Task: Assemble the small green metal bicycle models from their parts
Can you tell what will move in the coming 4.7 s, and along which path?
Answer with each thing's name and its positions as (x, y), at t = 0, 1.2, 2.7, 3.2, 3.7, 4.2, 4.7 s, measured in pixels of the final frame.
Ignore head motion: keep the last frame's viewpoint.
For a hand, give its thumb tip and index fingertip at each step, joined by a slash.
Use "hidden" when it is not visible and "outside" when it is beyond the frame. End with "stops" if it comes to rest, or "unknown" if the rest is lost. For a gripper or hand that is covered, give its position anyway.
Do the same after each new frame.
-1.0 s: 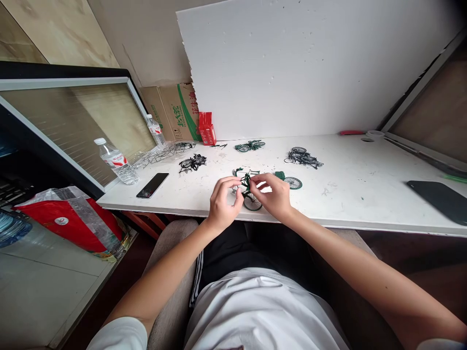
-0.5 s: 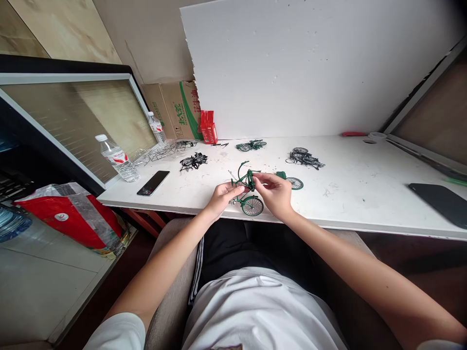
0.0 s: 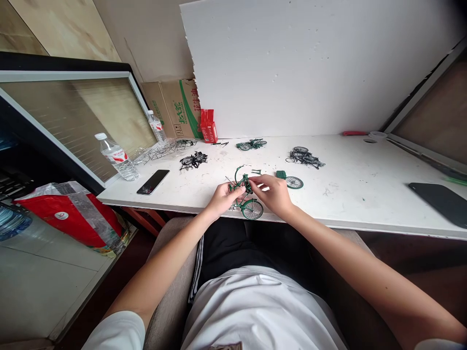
green model bicycle frame with rear wheel: (245, 193) (245, 192) (244, 198) (237, 200) (237, 204) (238, 195) (239, 193)
left hand: (249, 187)/(245, 189) (249, 189)/(248, 193) (252, 192)/(245, 199) (246, 198)/(241, 202) (244, 200)/(240, 206) (244, 190)/(240, 194) (243, 191)/(244, 191)

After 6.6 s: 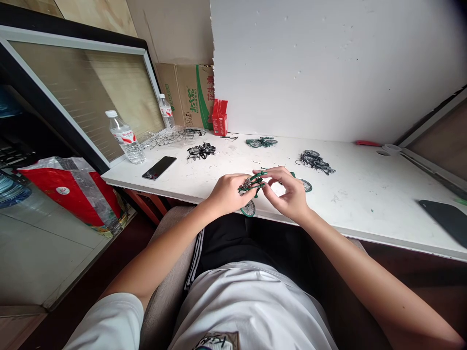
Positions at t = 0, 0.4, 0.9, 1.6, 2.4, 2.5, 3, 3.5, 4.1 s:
green spoked model front wheel: (305, 186) (305, 186) (302, 185) (286, 175) (282, 182) (279, 183) (275, 189) stops
left hand: (256, 186)/(254, 190) (253, 186)/(256, 186) (250, 185)/(261, 180) (252, 184)/(258, 179) (249, 185)/(256, 180) (248, 185)/(256, 180) (251, 185)/(259, 178) (252, 184)/(258, 181) (253, 185)/(257, 183)
right hand: (262, 187)/(258, 178) (290, 163)/(287, 164) (294, 191)/(299, 181) (277, 179)/(273, 177) (272, 185)/(265, 183) (269, 188)/(263, 184) (262, 187)/(258, 186) (262, 188)/(258, 187) (265, 187)/(258, 189)

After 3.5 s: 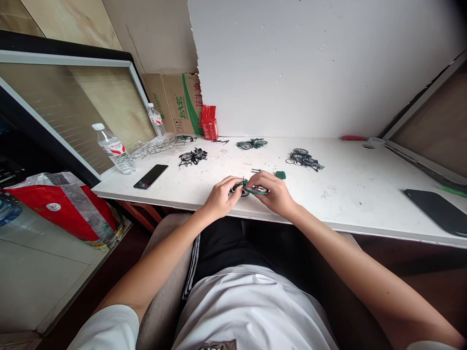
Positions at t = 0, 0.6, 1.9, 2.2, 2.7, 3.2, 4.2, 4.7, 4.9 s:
green model bicycle frame with rear wheel: (238, 189) (237, 188) (240, 190) (238, 190) (236, 194) (247, 177) (239, 181) (241, 185) (242, 186)
green spoked model front wheel: (258, 191) (257, 192) (251, 191) (250, 193) (248, 197) (258, 186) hidden hidden hidden
left hand: (241, 187)/(247, 182) (242, 187)/(246, 185) (239, 190)/(245, 186) (239, 190)/(248, 185) (236, 197)/(247, 191) (239, 180)/(236, 177) (244, 185)/(244, 186) stops
right hand: (250, 190)/(246, 189) (253, 189)/(247, 191) (247, 192)/(250, 193) (248, 193)/(249, 193) (249, 196)/(247, 197) (253, 184)/(253, 182) (249, 182)/(242, 174) (247, 183)/(241, 181) (249, 181)/(244, 183)

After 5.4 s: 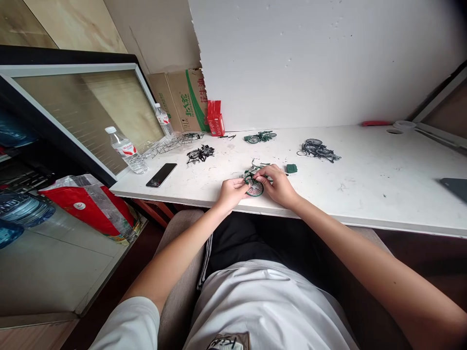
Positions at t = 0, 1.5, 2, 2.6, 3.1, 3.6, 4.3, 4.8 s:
green model bicycle frame with rear wheel: (252, 181) (252, 179) (253, 180) (253, 178) (251, 178) (249, 178) (251, 176) (255, 171)
left hand: (255, 183)/(253, 182) (262, 190)/(257, 178) (261, 189)/(257, 178) (258, 185)/(255, 179) (258, 184)/(254, 178) (253, 180)/(247, 172) (249, 179)/(246, 173) (260, 187)/(248, 166)
right hand: (257, 176)/(256, 179) (257, 174)/(259, 177) (258, 173)/(260, 176) (257, 174)/(259, 178) (257, 174)/(259, 179) (258, 177)/(253, 170) (255, 183)/(249, 174) (264, 172)/(258, 162)

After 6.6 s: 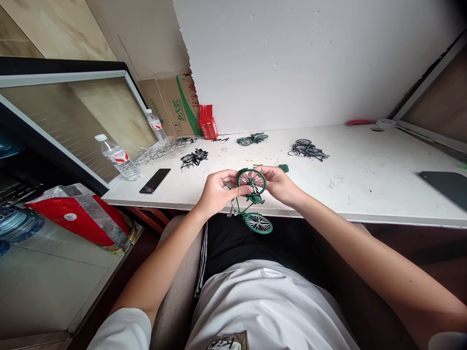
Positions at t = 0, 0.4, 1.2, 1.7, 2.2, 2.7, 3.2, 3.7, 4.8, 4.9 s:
green model bicycle frame with rear wheel: (248, 205) (250, 205) (251, 206) (243, 197) (238, 193) (237, 194) (232, 187) (233, 188) (235, 192) (235, 191)
green spoked model front wheel: (252, 182) (250, 186) (250, 190) (253, 194) (253, 196) (255, 194) (249, 185) (250, 181) (246, 174) (241, 171)
left hand: (255, 189)/(247, 180) (254, 192)/(247, 183) (252, 201)/(245, 191) (257, 202)/(251, 191) (252, 197)/(251, 192) (253, 198)/(251, 191) (249, 190)/(245, 168) (249, 190)/(246, 178) (248, 180)/(245, 179) (244, 177)/(241, 175)
right hand: (250, 181)/(250, 181) (252, 178)/(252, 185) (248, 175)/(254, 193) (249, 182)/(260, 194) (250, 186)/(255, 191) (254, 186)/(253, 190) (255, 190)/(243, 177) (254, 189)/(247, 177) (263, 163)/(256, 167) (277, 147)/(267, 157)

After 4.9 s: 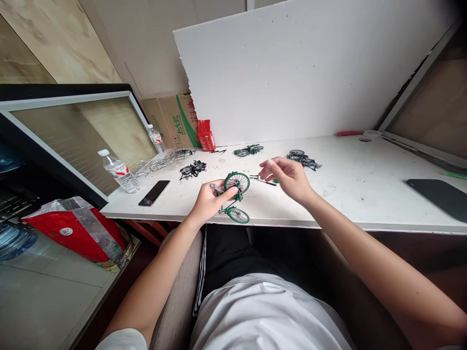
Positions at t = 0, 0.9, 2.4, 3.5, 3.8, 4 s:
green model bicycle frame with rear wheel: (231, 202) (219, 195) (222, 198) (224, 199) (221, 192) (221, 185)
green spoked model front wheel: (236, 183) (218, 179) (219, 181) (221, 181) (220, 173) (223, 164)
left hand: (239, 189)/(237, 186) (218, 182)/(218, 182) (220, 182)/(219, 183) (221, 182)/(219, 184) (221, 174)/(218, 176) (226, 165)/(222, 167)
right hand: (268, 161)/(261, 169) (268, 182)/(266, 185) (268, 175)/(264, 173) (270, 172)/(271, 177) (266, 167)/(269, 175) (253, 168)/(255, 175)

